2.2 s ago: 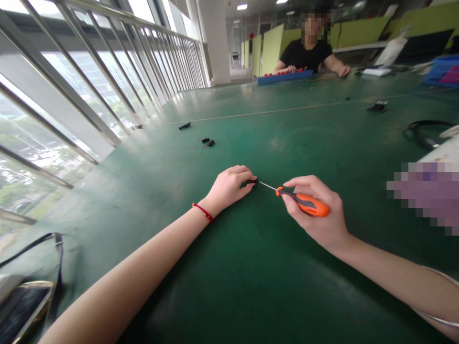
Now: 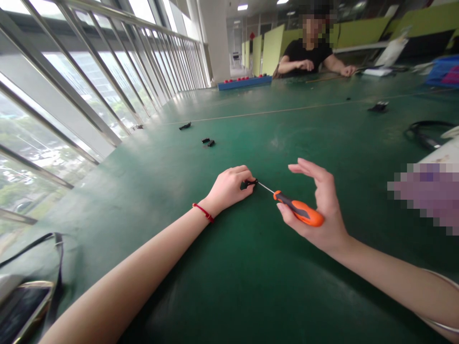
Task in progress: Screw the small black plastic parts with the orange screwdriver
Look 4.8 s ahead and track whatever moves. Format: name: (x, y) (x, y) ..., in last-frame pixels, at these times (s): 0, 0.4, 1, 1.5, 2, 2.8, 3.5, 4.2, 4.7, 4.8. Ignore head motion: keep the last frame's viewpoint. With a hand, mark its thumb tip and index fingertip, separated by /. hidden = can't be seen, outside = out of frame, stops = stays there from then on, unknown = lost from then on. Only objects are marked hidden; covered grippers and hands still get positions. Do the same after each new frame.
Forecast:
orange and grey screwdriver: (297, 207) (293, 211) (289, 200) (287, 200) (289, 200) (285, 209) (287, 203) stops
small black plastic part: (249, 183) (249, 183) (244, 177) (249, 176) (250, 177) (250, 177) (250, 179) (120, 190) (123, 195) (123, 195)
thin black plastic piece: hidden hidden hidden hidden (257, 187) (261, 205) hidden hidden hidden hidden
left hand: (251, 185)/(253, 186) (251, 185)/(253, 185) (248, 177)/(251, 175) (247, 173)/(248, 172) (257, 190)/(259, 186) (259, 208)/(260, 206) (248, 184)/(250, 184) (126, 196)/(121, 196) (120, 195)/(114, 196) (122, 196)/(116, 198)
right hand: (281, 205)/(297, 162) (267, 211)/(294, 156) (270, 204)/(272, 174) (268, 206)/(267, 184) (272, 203)/(267, 190) (270, 208)/(268, 207) (277, 204)/(270, 201) stops

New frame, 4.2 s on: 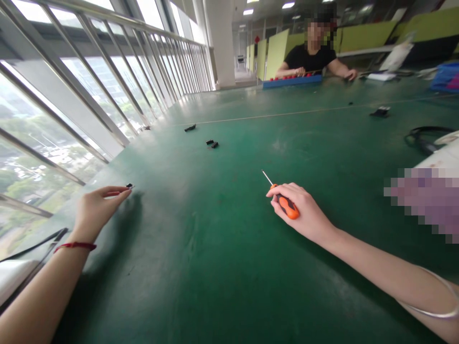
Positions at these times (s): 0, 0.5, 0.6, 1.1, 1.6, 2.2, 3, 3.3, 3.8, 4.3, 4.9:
orange and grey screwdriver: (285, 203) (285, 203) (285, 203) (284, 203) (285, 203) (285, 202) (301, 206) (300, 206) (299, 204) (298, 205) (300, 207)
small black plastic part: (130, 186) (133, 191) (132, 191) (133, 191) (134, 191) (217, 182) (249, 183) stops
left hand: (135, 192)/(130, 192) (129, 191)/(124, 192) (131, 192)/(125, 194) (131, 193)/(126, 194) (131, 193)/(128, 193) (217, 188)/(215, 185) (249, 186)/(253, 184) (249, 186)/(253, 185) (249, 187)/(254, 186) stops
right hand: (276, 204)/(269, 201) (275, 203)/(268, 201) (275, 204)/(268, 201) (275, 204)/(268, 201) (275, 204)/(268, 201) (275, 204)/(267, 200) (282, 202)/(284, 200) (280, 202)/(282, 200) (278, 200)/(281, 199) (278, 202)/(280, 195) (281, 202)/(287, 185)

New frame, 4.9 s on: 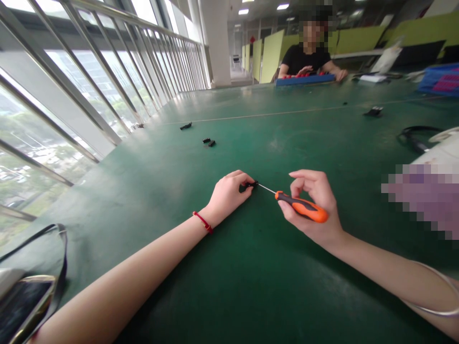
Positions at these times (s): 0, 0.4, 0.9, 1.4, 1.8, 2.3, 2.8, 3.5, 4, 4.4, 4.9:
right hand: (282, 200)/(288, 183) (281, 200)/(288, 182) (282, 200)/(284, 188) (282, 200)/(288, 181) (279, 202)/(286, 183) (282, 200)/(285, 187) (281, 201)/(283, 191) (283, 199)/(284, 190) (281, 201)/(283, 191) (282, 198)/(285, 189) (282, 200)/(287, 184)

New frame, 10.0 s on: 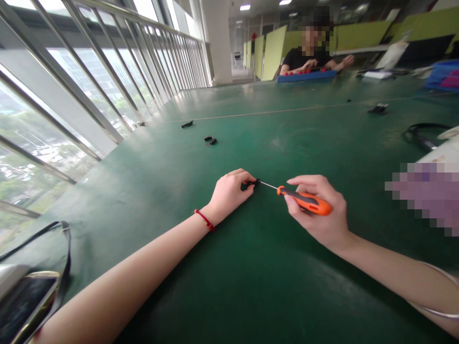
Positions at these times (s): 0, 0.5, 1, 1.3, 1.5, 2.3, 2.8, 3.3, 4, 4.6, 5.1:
orange and grey screwdriver: (304, 200) (305, 204) (303, 192) (302, 194) (305, 204) (306, 194) (305, 205) (306, 198) (306, 203) (297, 194) (286, 195)
right hand: (287, 198)/(289, 188) (286, 198)/(289, 184) (287, 196)/(290, 183) (285, 197)/(288, 183) (284, 198)/(285, 190) (287, 196)/(289, 184) (285, 198)/(285, 193) (287, 197)/(289, 184) (287, 198)/(286, 200) (283, 194)/(282, 189) (272, 200)/(269, 190)

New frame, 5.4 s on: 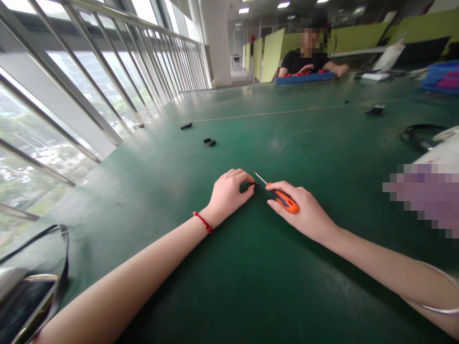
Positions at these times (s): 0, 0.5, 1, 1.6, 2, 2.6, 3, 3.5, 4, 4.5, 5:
orange and grey screwdriver: (283, 198) (285, 196) (286, 196) (289, 195) (291, 194) (288, 193) (285, 197) stops
small black plastic part: (252, 184) (253, 184) (267, 198) (269, 194) (266, 192) (257, 187) (195, 184) (113, 206) (109, 208) (110, 207) (113, 207)
left hand: (251, 186)/(253, 186) (253, 185)/(253, 185) (267, 199)/(266, 199) (266, 196)/(265, 194) (262, 194)/(263, 194) (254, 193)/(256, 193) (195, 191)/(195, 191) (113, 211)/(109, 211) (102, 212)/(99, 211) (106, 213)/(101, 212) (108, 209)/(105, 208)
right hand: (269, 203)/(267, 193) (272, 201)/(268, 192) (273, 203)/(272, 198) (275, 198)/(274, 195) (276, 196)/(275, 192) (277, 198)/(275, 195) (277, 202)/(272, 198) stops

